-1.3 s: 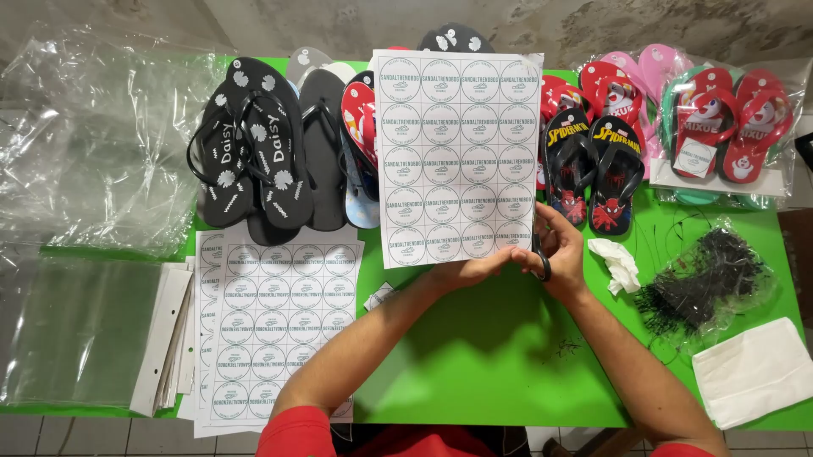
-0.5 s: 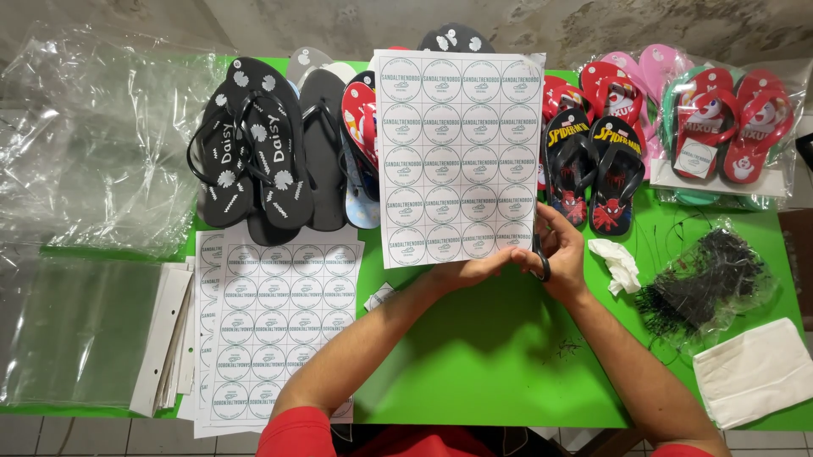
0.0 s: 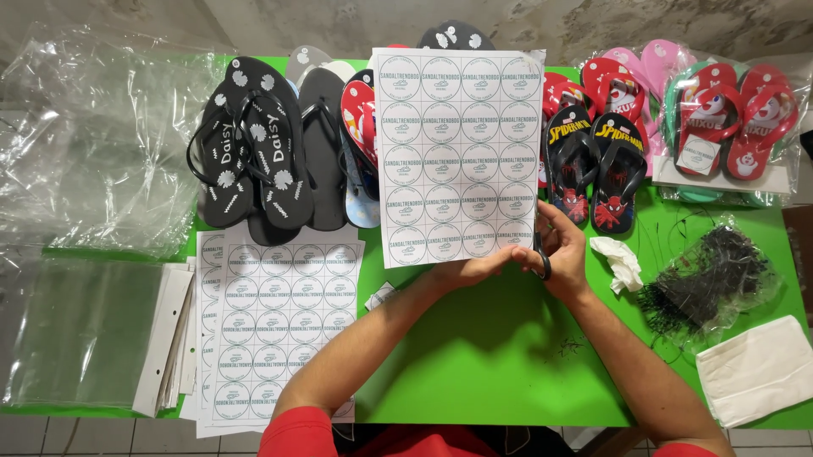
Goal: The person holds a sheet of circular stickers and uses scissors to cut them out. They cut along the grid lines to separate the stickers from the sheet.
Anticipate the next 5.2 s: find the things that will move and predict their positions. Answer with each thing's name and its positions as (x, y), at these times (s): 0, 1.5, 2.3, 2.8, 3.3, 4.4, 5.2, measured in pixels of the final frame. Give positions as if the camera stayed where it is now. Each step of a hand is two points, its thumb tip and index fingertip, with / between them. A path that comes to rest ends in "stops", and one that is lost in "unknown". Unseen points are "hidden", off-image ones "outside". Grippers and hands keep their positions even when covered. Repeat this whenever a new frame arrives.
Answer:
white sheet of circular stickers: (459, 156) (458, 157) (457, 161) (461, 159) (457, 162) (455, 154) (447, 168)

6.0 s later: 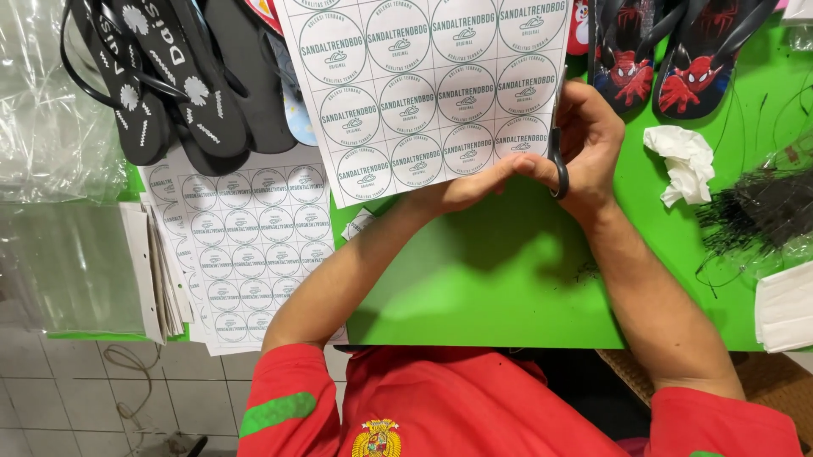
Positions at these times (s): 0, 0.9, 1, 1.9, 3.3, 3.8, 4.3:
white sheet of circular stickers: (429, 44) (430, 50) (435, 49) outside outside stops
left hand: (523, 158)/(507, 174) (519, 160)/(513, 164) (514, 159)/(515, 178) (533, 147)/(538, 170) (539, 149)/(528, 177) (534, 149)/(520, 179) (536, 144)/(532, 171)

